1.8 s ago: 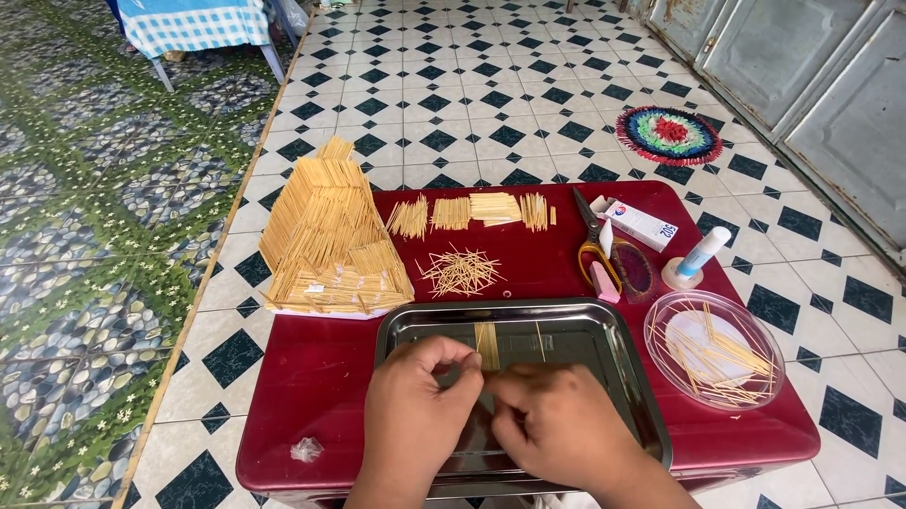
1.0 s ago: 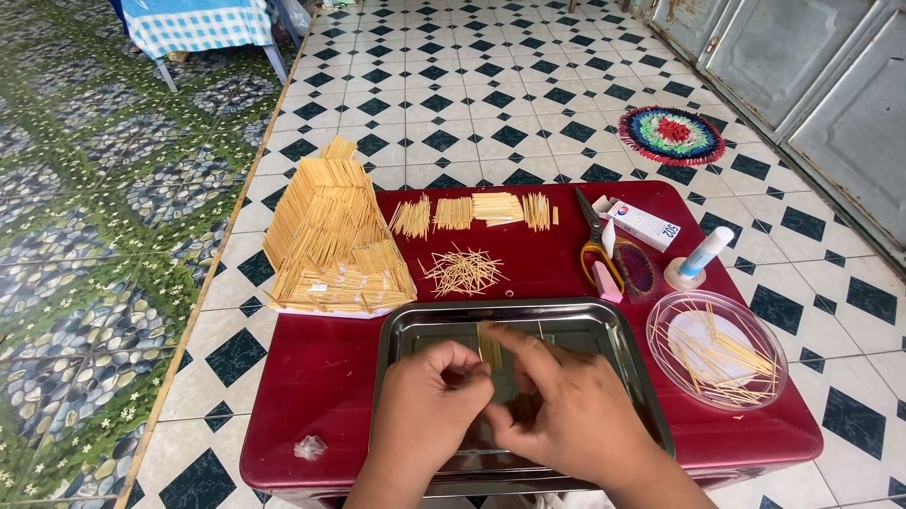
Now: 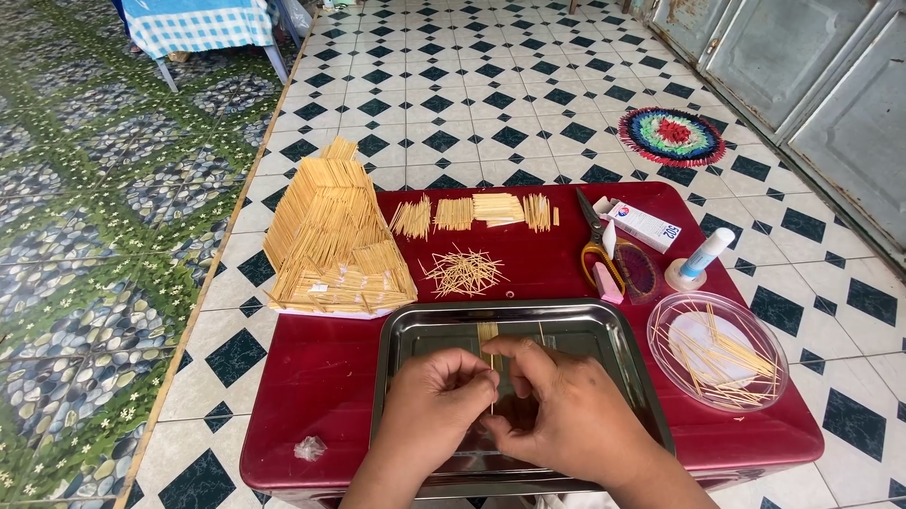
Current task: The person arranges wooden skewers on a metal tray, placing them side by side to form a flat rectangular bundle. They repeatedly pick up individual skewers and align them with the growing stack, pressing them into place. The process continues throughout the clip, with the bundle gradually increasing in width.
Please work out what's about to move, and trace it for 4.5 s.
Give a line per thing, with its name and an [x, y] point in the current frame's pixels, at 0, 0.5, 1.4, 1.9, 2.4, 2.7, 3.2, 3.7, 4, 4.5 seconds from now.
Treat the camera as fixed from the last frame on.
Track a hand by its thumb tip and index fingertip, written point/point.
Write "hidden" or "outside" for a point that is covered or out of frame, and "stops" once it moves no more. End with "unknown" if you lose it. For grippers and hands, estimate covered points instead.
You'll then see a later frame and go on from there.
thin wooden skewer: [491, 383] [495, 383] [511, 371] [515, 366] [515, 354] [512, 331] [511, 342] [503, 352] stops
left hand: [492, 383]/[498, 391] [494, 383]/[501, 391] [495, 380]/[494, 381] [500, 369]/[498, 377] [508, 366]/[504, 356] [479, 357]/[483, 327] [490, 371]/[499, 335] [487, 382]/[505, 339] stops
right hand: [501, 421]/[491, 351] [504, 419]/[492, 350] [518, 382]/[518, 381] [525, 370]/[529, 380] [533, 355]/[530, 360] [537, 336]/[534, 339] [530, 344]/[530, 354] [517, 362]/[526, 370] [515, 367]/[523, 369] [514, 369]/[523, 370]

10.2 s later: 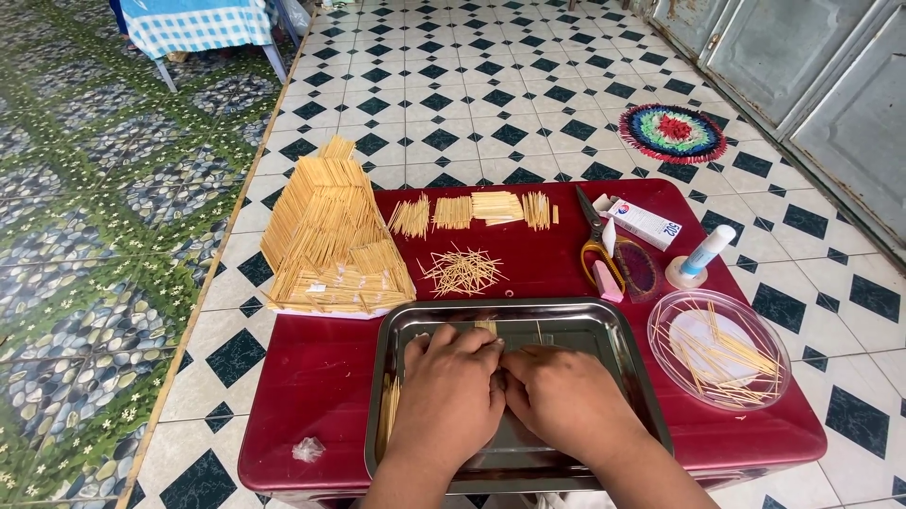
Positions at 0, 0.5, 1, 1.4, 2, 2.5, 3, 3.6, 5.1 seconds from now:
left hand: [497, 382]/[499, 346] [485, 373]/[489, 331] [480, 357]/[488, 353] [484, 365]/[497, 330] [477, 364]/[499, 333] [483, 360]/[495, 314] [493, 363]/[495, 330] [486, 361]/[491, 321] [481, 367]/[499, 336]
right hand: [509, 379]/[515, 377] [512, 382]/[513, 378] [513, 388]/[516, 382] [518, 400]/[509, 376] [513, 396]/[504, 371] [505, 392]/[510, 386] [508, 389]/[502, 375] [513, 392]/[506, 371] [520, 397]/[503, 367]

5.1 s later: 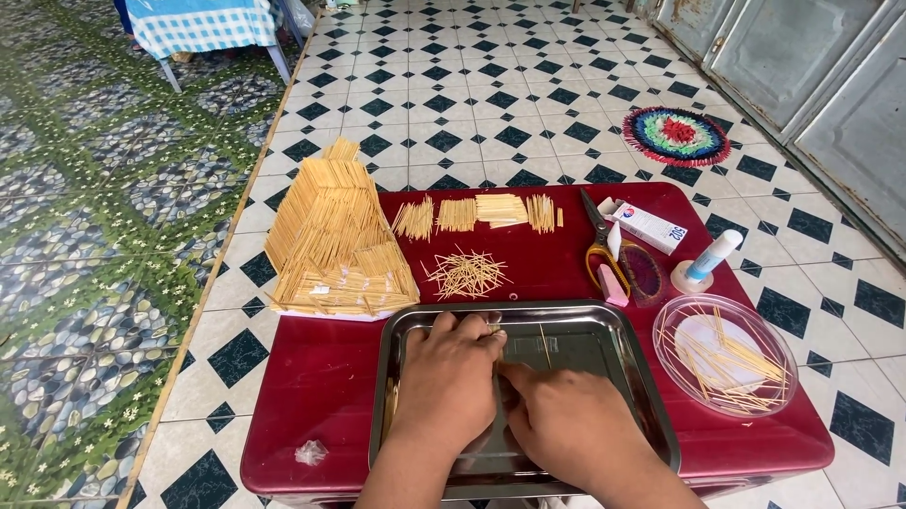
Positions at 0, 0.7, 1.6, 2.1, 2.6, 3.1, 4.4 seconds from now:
left hand: [484, 371]/[501, 340] [487, 372]/[499, 335] [490, 364]/[498, 343] [489, 368]/[496, 344] [491, 363]/[498, 340] [490, 363]/[499, 340] [426, 407]/[408, 407]
right hand: [523, 402]/[506, 372] [518, 405]/[513, 384] [520, 405]/[518, 391] [519, 405]/[516, 390] [519, 403]/[515, 390] [516, 401]/[515, 389] [545, 362]/[529, 337]

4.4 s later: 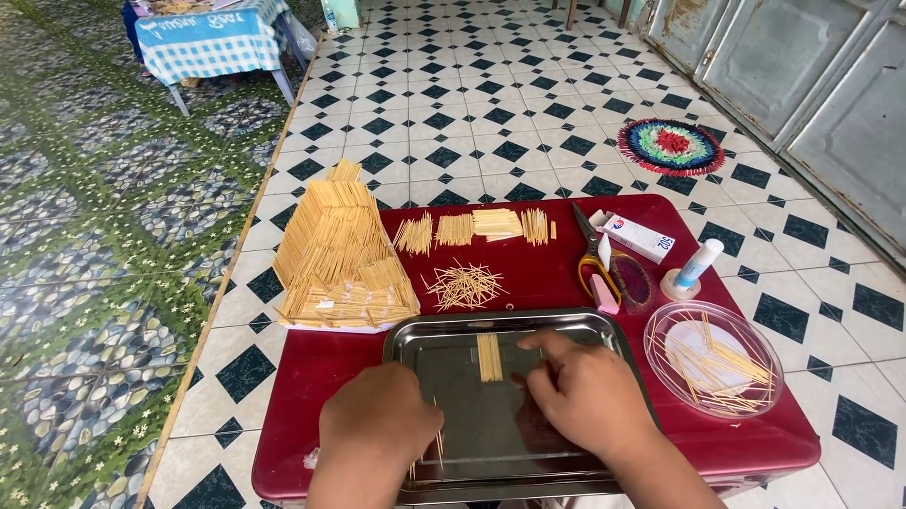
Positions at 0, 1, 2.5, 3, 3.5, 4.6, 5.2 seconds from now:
thin wooden skewer: hidden hidden [474, 366] [503, 330] [491, 361] [498, 377] [500, 377]
left hand: [427, 414]/[411, 414] [401, 433]/[397, 421] [473, 377]/[479, 360] [507, 345]/[511, 338] [492, 367]/[491, 374] [500, 386]/[500, 392] [496, 384]/[493, 389]
right hand: [540, 368]/[525, 346] [539, 370]/[523, 358] [545, 382]/[523, 362] [596, 312]/[577, 287] [527, 385]/[511, 321] [536, 405]/[504, 353] [526, 415]/[502, 357]

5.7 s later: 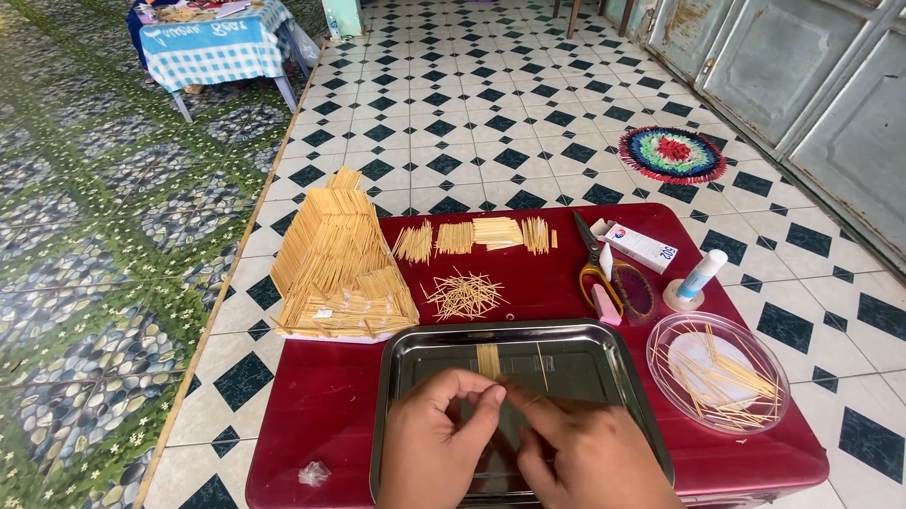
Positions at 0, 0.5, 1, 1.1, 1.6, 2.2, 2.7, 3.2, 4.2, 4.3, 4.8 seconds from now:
thin wooden skewer: [503, 389] [503, 388] [510, 413] [511, 415] [511, 419] [511, 418] [528, 425] [553, 380] [528, 363] [525, 365] [521, 395]
left hand: [497, 393]/[496, 396] [498, 394]/[497, 396] [521, 411]/[523, 420] [523, 415]/[527, 423] [519, 415]/[526, 423] [518, 414]/[523, 424] [527, 439]/[530, 442] outside/[540, 495] [545, 475]/[534, 469] [501, 411]/[501, 402] [506, 405]/[513, 398]
right hand: [531, 440]/[502, 382] [531, 435]/[504, 377] [506, 456]/[510, 360] [513, 454]/[510, 372] [509, 460]/[506, 378] [506, 461]/[507, 378] [531, 431]/[525, 432] [579, 375]/[573, 380] [545, 371]/[543, 369] [543, 374]/[543, 373] [535, 401]/[533, 402]

